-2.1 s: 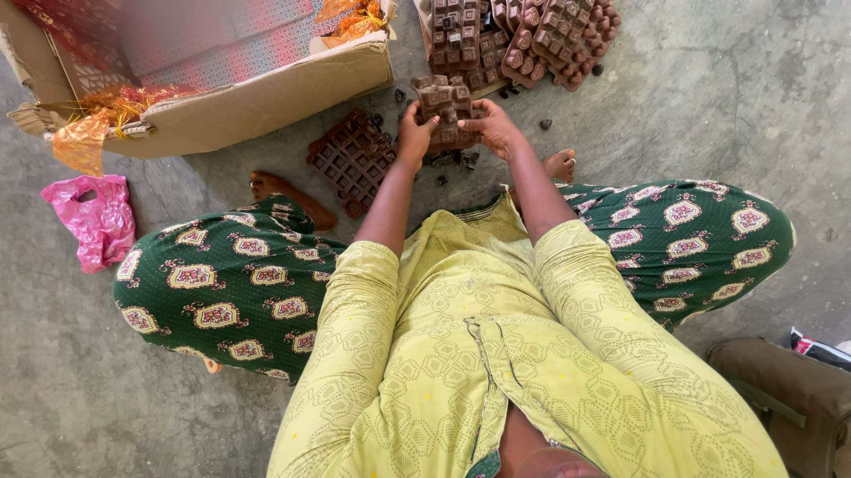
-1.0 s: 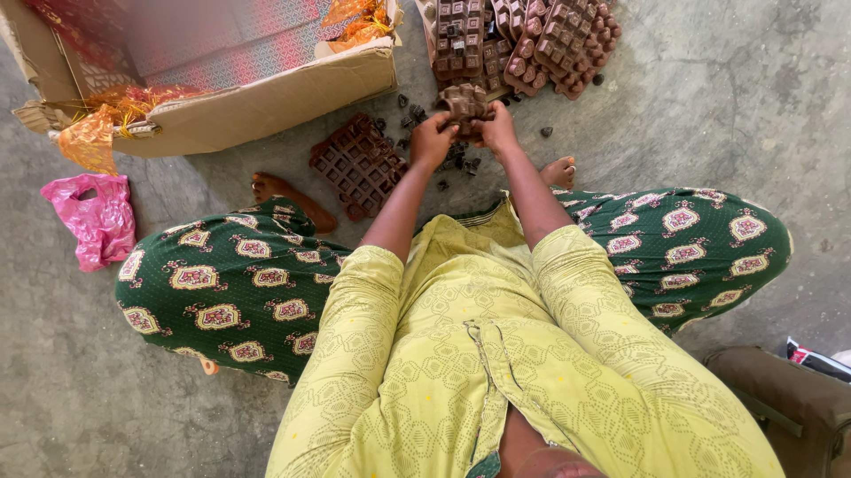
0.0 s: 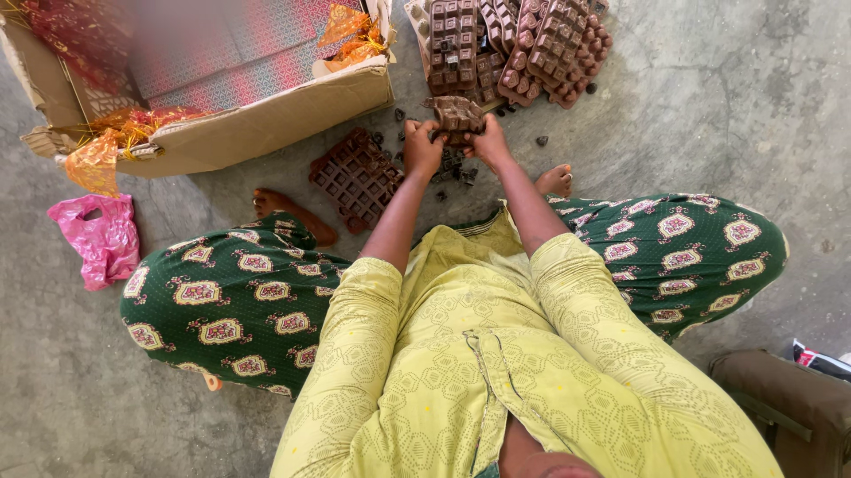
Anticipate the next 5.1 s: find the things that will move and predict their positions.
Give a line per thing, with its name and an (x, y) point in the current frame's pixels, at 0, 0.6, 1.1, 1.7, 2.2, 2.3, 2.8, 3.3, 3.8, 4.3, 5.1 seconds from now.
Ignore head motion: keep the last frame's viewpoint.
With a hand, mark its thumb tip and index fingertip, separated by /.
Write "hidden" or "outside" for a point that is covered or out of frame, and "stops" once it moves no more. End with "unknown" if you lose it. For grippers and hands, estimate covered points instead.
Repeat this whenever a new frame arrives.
brown silicone chocolate mold: (456, 117) (450, 117) (449, 118) (444, 141) (368, 156) (362, 163) (361, 183) stops
brown silicone chocolate mold: (453, 44) (453, 44) (453, 44) (453, 44) (453, 44) (453, 44) (453, 44) (453, 44) (464, 30) (464, 45) (426, 130)
left hand: (442, 136)/(436, 128) (437, 137)/(434, 127) (449, 133)/(439, 123) (450, 134)/(440, 128) (364, 153)/(350, 145) (378, 178)/(364, 167) (401, 176)/(399, 168) (411, 171)/(408, 162) (423, 158)/(418, 149) (422, 157)/(415, 146) (442, 151)/(419, 137)
right hand: (465, 133)/(473, 122) (455, 141)/(467, 122) (455, 134)/(467, 124) (457, 131)/(458, 135) (446, 144)/(451, 145) (448, 143)/(453, 145) (455, 150)/(464, 152) (476, 92)/(491, 75) (467, 66)/(488, 36) (473, 73)/(475, 66) (461, 131)/(453, 126)

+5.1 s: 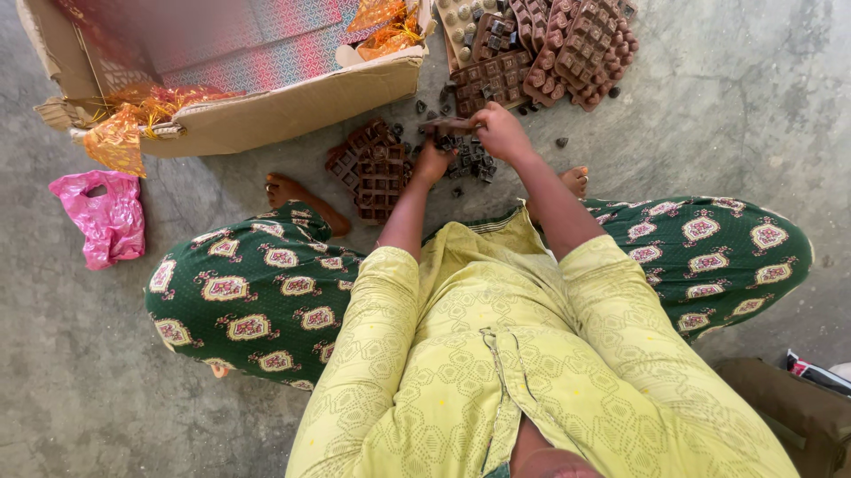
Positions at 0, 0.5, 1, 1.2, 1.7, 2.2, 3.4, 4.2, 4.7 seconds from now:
brown silicone chocolate mold: (449, 129) (458, 143) (473, 116) (473, 123) (470, 141) (463, 136) (466, 136) (462, 140) (457, 142)
left hand: (457, 149)/(433, 133) (436, 150)/(436, 124) (473, 146)/(459, 103) (463, 138)/(469, 110) (460, 127)/(462, 112) (460, 135)/(445, 122) (466, 122)/(452, 125) (463, 123)/(453, 119) (450, 121)/(439, 118)
right hand: (481, 130)/(473, 125) (490, 136)/(487, 136) (494, 126)/(491, 122) (484, 128)/(484, 127) (486, 120)/(492, 109) (473, 140)/(475, 124) (480, 122)/(482, 111) (480, 119)/(480, 107) (468, 116)/(473, 109)

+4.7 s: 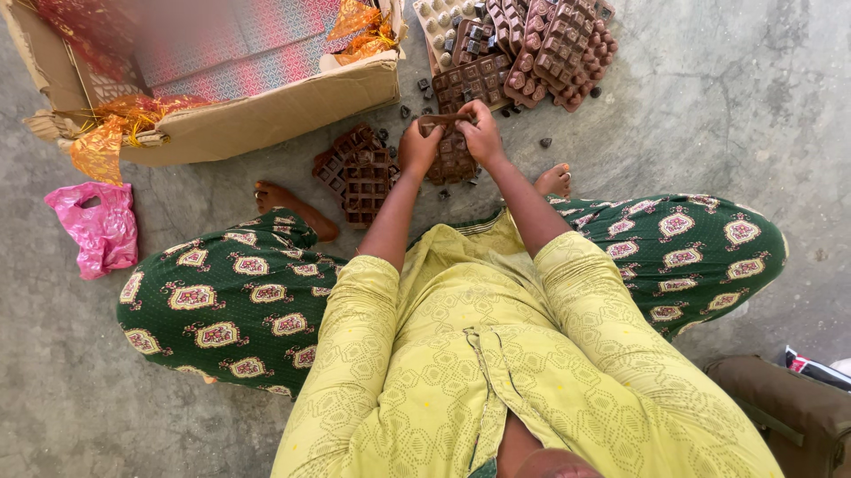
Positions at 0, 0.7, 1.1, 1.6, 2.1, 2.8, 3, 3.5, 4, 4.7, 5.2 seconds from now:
brown silicone chocolate mold: (447, 146) (450, 127) (458, 127) (443, 120) (456, 127) (459, 121) (457, 116) (445, 120) (455, 120) (445, 111) (419, 130)
left hand: (441, 126)/(431, 123) (454, 133)/(441, 122) (453, 142)/(445, 124) (435, 125)/(426, 117) (452, 141)/(446, 133) (450, 134)/(443, 122) (444, 124)/(435, 115) (440, 133)/(434, 119) (452, 136)/(444, 116) (448, 133)/(425, 111) (427, 142)/(405, 107)
right hand: (458, 120)/(462, 113) (453, 130)/(464, 114) (458, 138)/(470, 115) (458, 146)/(458, 126) (469, 134)/(469, 114) (462, 130)/(475, 113) (456, 130)/(473, 106) (462, 132)/(473, 113) (470, 130)/(475, 116) (454, 133)/(463, 115) (470, 113)/(472, 115)

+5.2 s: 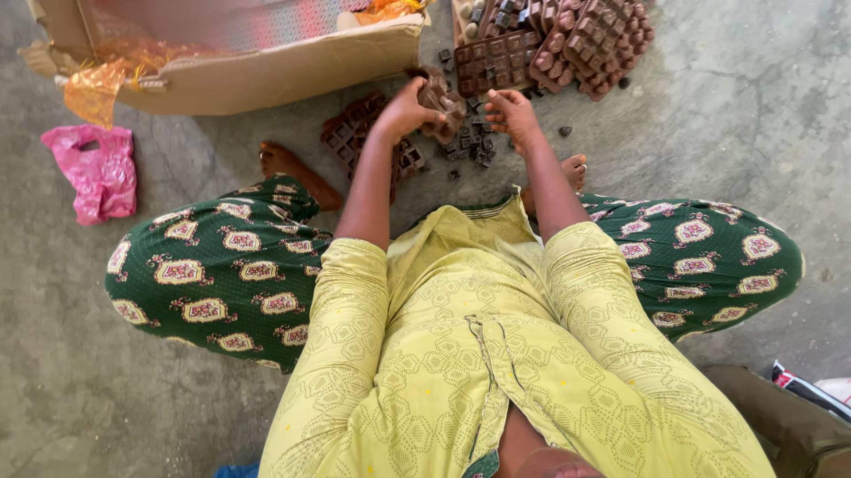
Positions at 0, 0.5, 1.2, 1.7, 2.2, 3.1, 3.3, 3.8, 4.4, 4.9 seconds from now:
brown silicone chocolate mold: (437, 104) (365, 123) (348, 138) stops
brown silicone chocolate mold: (497, 62) (497, 62) (497, 62) (497, 62) (511, 61) (504, 124) (496, 109) (449, 122) (467, 109) (466, 117)
left hand: (444, 117)/(425, 77) (338, 102)/(336, 103) (422, 128)/(417, 123) (443, 143)/(436, 135) (444, 143)/(437, 131) (466, 137)/(456, 124) (473, 132)/(465, 111) (456, 102)/(455, 103) (468, 119)/(467, 114) (468, 144)/(461, 122)
right hand: (492, 91)/(493, 94) (491, 101)/(495, 104) (498, 102)/(501, 105) (503, 100)/(515, 84) (509, 97)/(519, 89) (513, 96)/(506, 99) (507, 96)/(505, 96) (468, 105)/(466, 101) (473, 112)/(479, 94) (483, 91)/(486, 88)

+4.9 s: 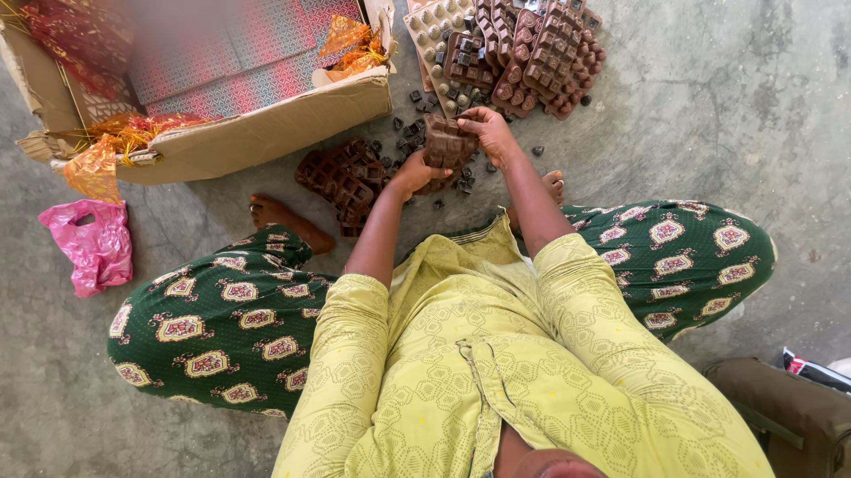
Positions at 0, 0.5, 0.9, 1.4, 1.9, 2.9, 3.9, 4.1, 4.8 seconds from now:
brown silicone chocolate mold: (447, 147) (448, 155) (441, 152) (438, 155) (435, 153) (440, 147) (436, 138) (441, 141) (425, 142)
left hand: (453, 170)/(443, 150) (438, 145)/(437, 136) (440, 141)/(433, 139) (430, 137)/(425, 132) (436, 151)/(425, 133) (433, 148)/(431, 146) (445, 146)/(430, 135) (445, 146)/(430, 134) (426, 140)/(413, 133)
right hand: (460, 119)/(463, 116) (459, 139)/(458, 132) (452, 141)/(451, 128) (444, 143)/(447, 124) (445, 146)/(448, 129) (451, 148)/(449, 135) (457, 138)/(453, 129) (458, 136)/(455, 128) (445, 145)/(447, 131)

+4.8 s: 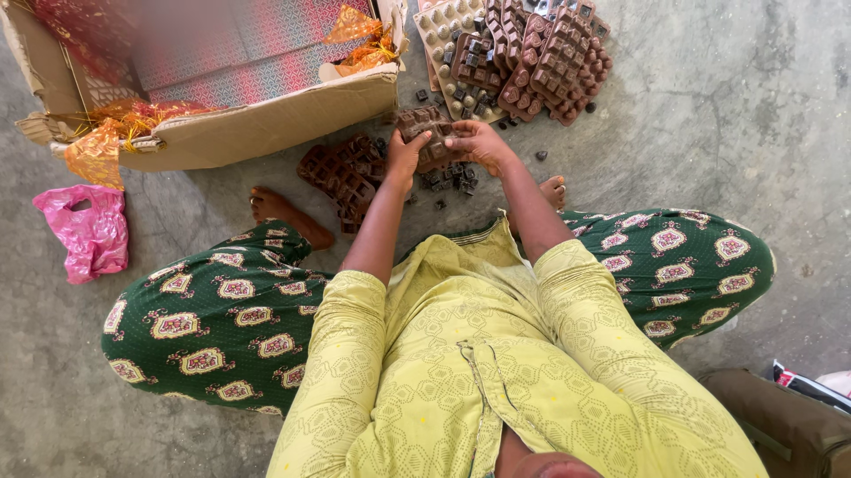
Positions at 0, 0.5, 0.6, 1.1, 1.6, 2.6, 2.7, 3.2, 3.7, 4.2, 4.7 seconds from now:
brown silicone chocolate mold: (428, 137) (444, 128) (446, 125) (435, 123) (431, 125) (436, 122) (434, 136) (362, 157) (350, 165) stops
left hand: (429, 135)/(416, 127) (450, 153)/(436, 127) (450, 152)/(438, 126) (432, 145)/(417, 130) (427, 137)/(412, 123) (443, 133)/(425, 122) (425, 119)/(421, 125) (352, 148)/(339, 147) (393, 172)/(362, 138) (394, 170)/(359, 135) (429, 149)/(404, 117)
right hand: (448, 141)/(450, 127) (462, 145)/(459, 135) (467, 143)/(463, 132) (452, 140)/(456, 127) (451, 137)/(456, 127) (447, 144)/(453, 119) (444, 152)/(446, 126) (441, 139)/(445, 134) (450, 139)/(457, 138) (457, 130)/(461, 130) (509, 79)/(532, 56)

